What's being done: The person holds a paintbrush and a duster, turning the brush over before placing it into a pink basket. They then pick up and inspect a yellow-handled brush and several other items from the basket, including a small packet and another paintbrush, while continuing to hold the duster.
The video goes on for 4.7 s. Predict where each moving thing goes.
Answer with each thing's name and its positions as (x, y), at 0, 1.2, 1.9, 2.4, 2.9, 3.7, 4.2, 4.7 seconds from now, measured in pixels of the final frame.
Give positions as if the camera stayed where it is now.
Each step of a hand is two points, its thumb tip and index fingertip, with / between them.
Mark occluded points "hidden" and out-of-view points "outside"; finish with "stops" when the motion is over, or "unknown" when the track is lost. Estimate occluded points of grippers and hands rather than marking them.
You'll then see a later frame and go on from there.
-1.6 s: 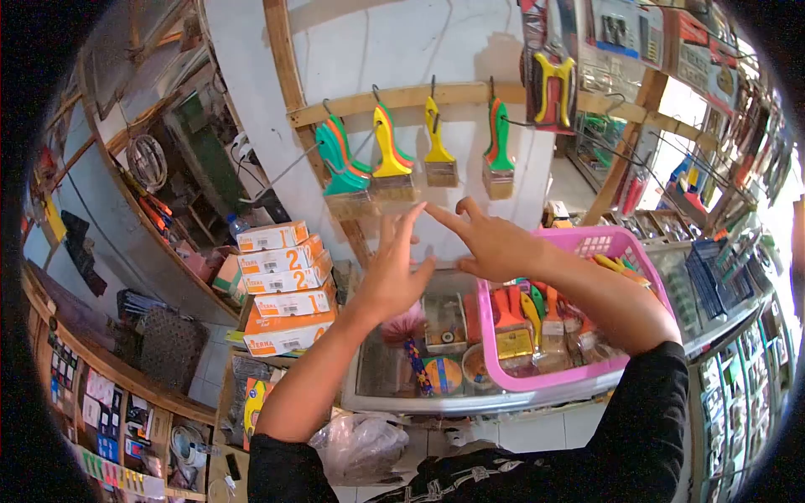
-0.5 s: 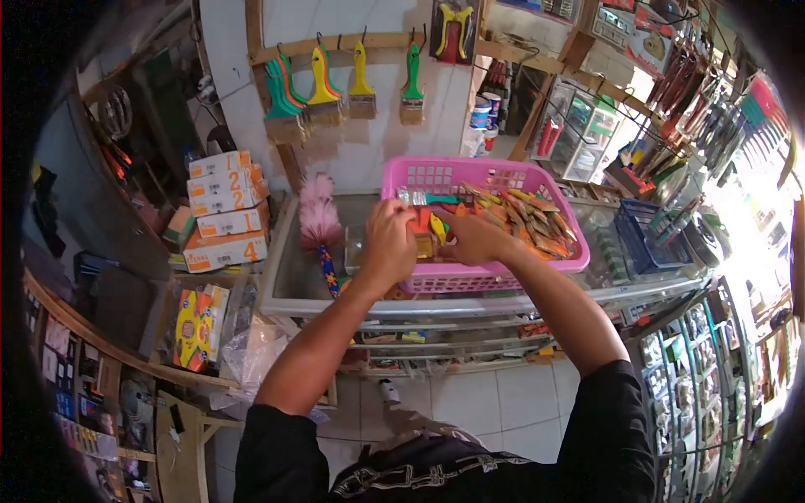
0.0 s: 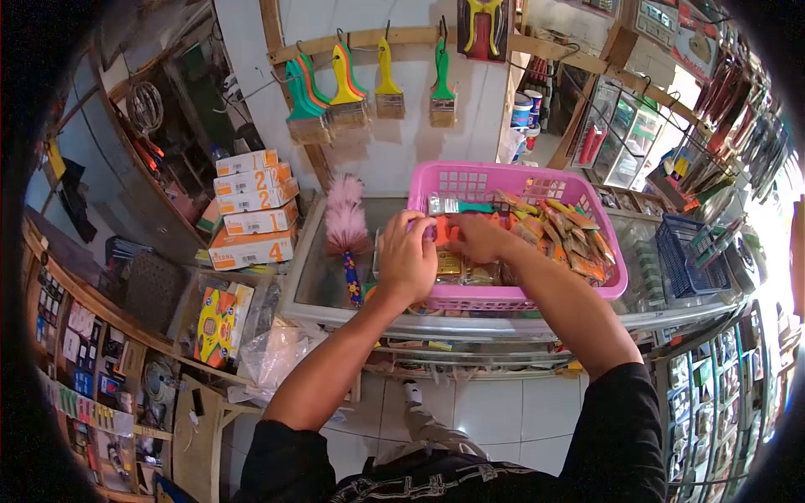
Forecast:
wide orange-handled paintbrush: (443, 239) (447, 241) (463, 201) (473, 203) (504, 216) (418, 318) (406, 343) (413, 341)
left hand: (427, 241)/(431, 222) (427, 243)/(430, 227) (425, 229)/(416, 210) (446, 239)/(432, 228) (439, 242)/(430, 233) (406, 289)/(406, 258) (382, 273)/(399, 272) (387, 288)/(403, 289)
right hand: (449, 244)/(454, 226) (443, 263)/(447, 226) (462, 215)/(469, 165) (471, 221)/(533, 144) (494, 234)/(540, 203) (447, 330)/(444, 291) (416, 300)/(419, 273) (431, 290)/(431, 282)

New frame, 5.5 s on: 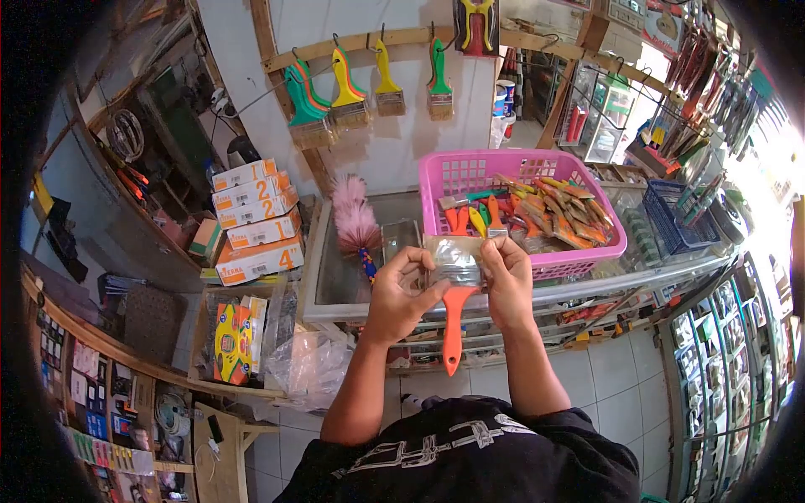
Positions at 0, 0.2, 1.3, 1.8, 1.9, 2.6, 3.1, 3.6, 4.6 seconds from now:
wide orange-handled paintbrush: (454, 293) (442, 287) (312, 261) (291, 271) (285, 275) (299, 287) (319, 303) (322, 233) (328, 266)
pink feather duster: (356, 223) (356, 223) (351, 221) (353, 218) (347, 214) (344, 266) (346, 270) (341, 282) (378, 242)
left hand: (445, 288)/(429, 267) (436, 284)/(418, 269) (308, 276)/(316, 274) (287, 289)/(296, 282) (282, 293)/(290, 285) (288, 304)/(303, 294) (305, 287)/(321, 273) (301, 287)/(313, 271) (319, 281)/(332, 268)
right hand: (483, 243)/(482, 249) (453, 243)/(455, 250) (357, 252)/(367, 232) (364, 275)/(368, 256) (353, 280)/(355, 268) (362, 345)/(373, 322) (399, 336)/(406, 311) (403, 329)/(407, 303) (417, 331)/(424, 304)

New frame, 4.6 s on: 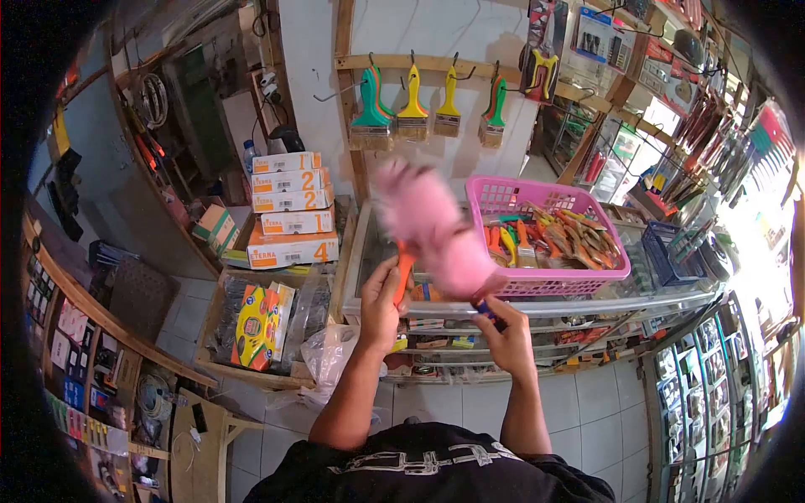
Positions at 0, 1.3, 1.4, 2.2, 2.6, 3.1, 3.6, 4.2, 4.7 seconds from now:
wide orange-handled paintbrush: (405, 255) (401, 257) (420, 226) (397, 257) (443, 288) (423, 296) (397, 214) (399, 303) (376, 268)
pink feather duster: (443, 243) (433, 242) (409, 266) (431, 228) (501, 179) (446, 217) (426, 271) (403, 256) (468, 223)
left hand: (396, 268)/(407, 259) (404, 278)/(400, 260) (401, 280)/(396, 260) (392, 279)/(390, 262) (416, 306)/(412, 284) (431, 289)/(423, 256) (413, 293)/(405, 260) (395, 297)/(395, 270) (345, 278)/(394, 270)
right hand: (474, 321)/(480, 299) (472, 322)/(478, 299) (473, 322)/(479, 299) (471, 301)/(476, 284) (487, 266)/(497, 247) (448, 308)/(454, 288) (479, 328)/(482, 318) (462, 319)/(466, 299) (480, 300)/(480, 287)

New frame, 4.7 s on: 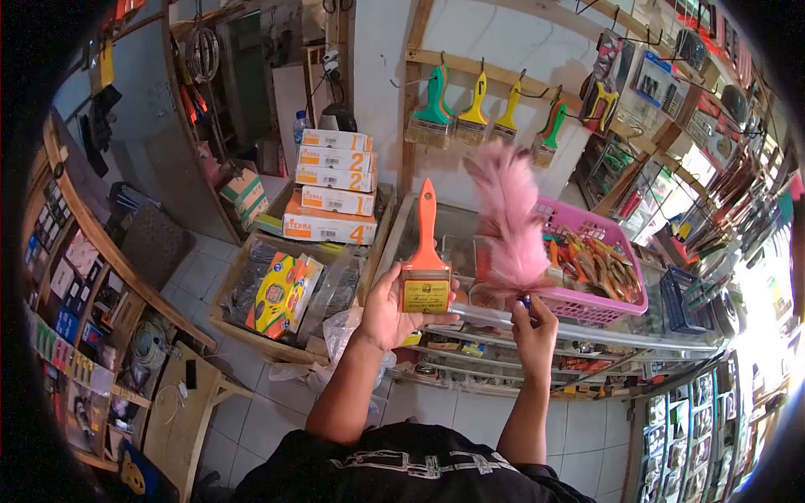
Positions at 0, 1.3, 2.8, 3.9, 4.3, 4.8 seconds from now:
wide orange-handled paintbrush: (426, 258) (431, 285) (444, 235) (433, 295) (426, 270) (412, 253)
pink feather duster: (514, 233) (451, 239) (421, 283) (434, 257) (464, 234) (449, 230)
left hand: (395, 261)/(443, 263) (404, 266)/(451, 275) (433, 294)/(426, 273) (439, 313)/(421, 292) (428, 290)/(417, 269) (408, 271)/(402, 248)
right hand: (513, 307)/(514, 295) (494, 311)/(500, 301) (484, 317)/(490, 309) (467, 307)/(466, 305) (470, 281)/(473, 269) (453, 277)/(463, 260)

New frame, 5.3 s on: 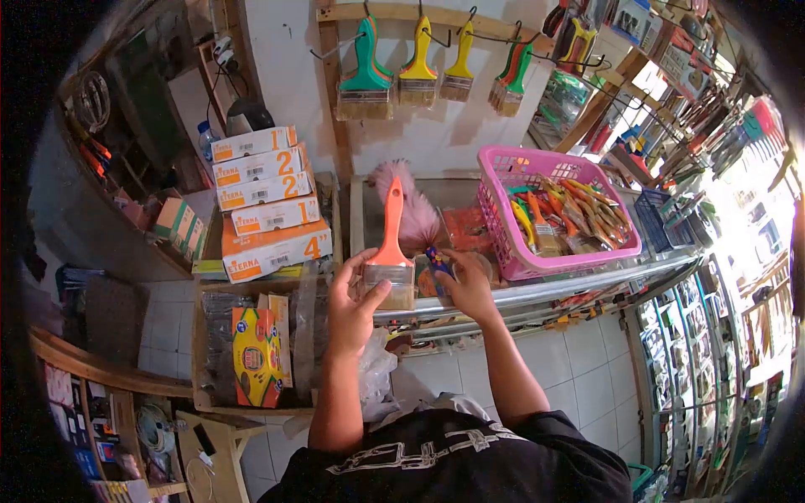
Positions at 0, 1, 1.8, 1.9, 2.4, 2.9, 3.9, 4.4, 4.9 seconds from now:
wide orange-handled paintbrush: (390, 254) (441, 113) (443, 117) (446, 119) (435, 111) (422, 77) (421, 71) stops
left hand: (390, 282)/(377, 250) (447, 147)/(423, 103) (453, 136)/(439, 71) (455, 137)/(444, 74) (445, 128)/(434, 56) (434, 101)/(426, 44) (423, 120)/(414, 59) (477, 197)/(488, 148) (550, 233)/(558, 214)
right hand: (439, 275)/(447, 251) (457, 175)/(465, 92) (474, 156)/(462, 88) (471, 154)/(461, 89) (450, 131)/(454, 69) (433, 101)/(438, 55) (432, 118)/(433, 74) (518, 187)/(518, 164) (582, 250)/(579, 234)

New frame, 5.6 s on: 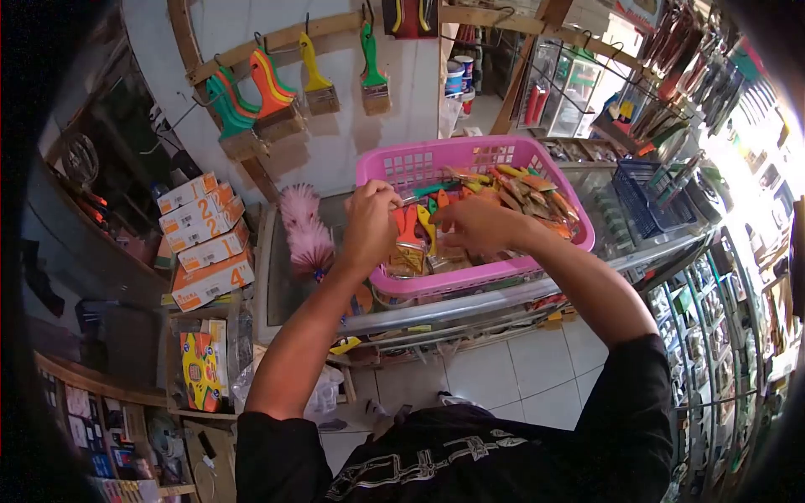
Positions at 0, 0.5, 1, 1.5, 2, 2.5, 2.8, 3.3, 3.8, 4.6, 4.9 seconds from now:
wide orange-handled paintbrush: (407, 241) (406, 241) (408, 235) (422, 185) (449, 178) (334, 309) (312, 332) (323, 376) (329, 391) (318, 367) (300, 359)
left hand: (387, 210)/(399, 205) (375, 210)/(385, 203) (378, 207)/(386, 195) (409, 201)/(401, 175) (359, 197)/(377, 183) (329, 297)/(337, 280) (287, 310)/(299, 284) (293, 336)/(304, 321) (286, 337)/(298, 329) (310, 358)/(294, 321) (293, 358)/(270, 331)
right hand: (446, 244)/(436, 227) (429, 242)/(396, 235) (428, 244)/(408, 241) (435, 194)/(422, 184) (460, 196)/(470, 182) (374, 346)/(351, 307) (341, 371)/(347, 314) (317, 345)/(308, 316) (326, 351)/(315, 324) (331, 321)/(333, 312) (334, 318)/(330, 312)

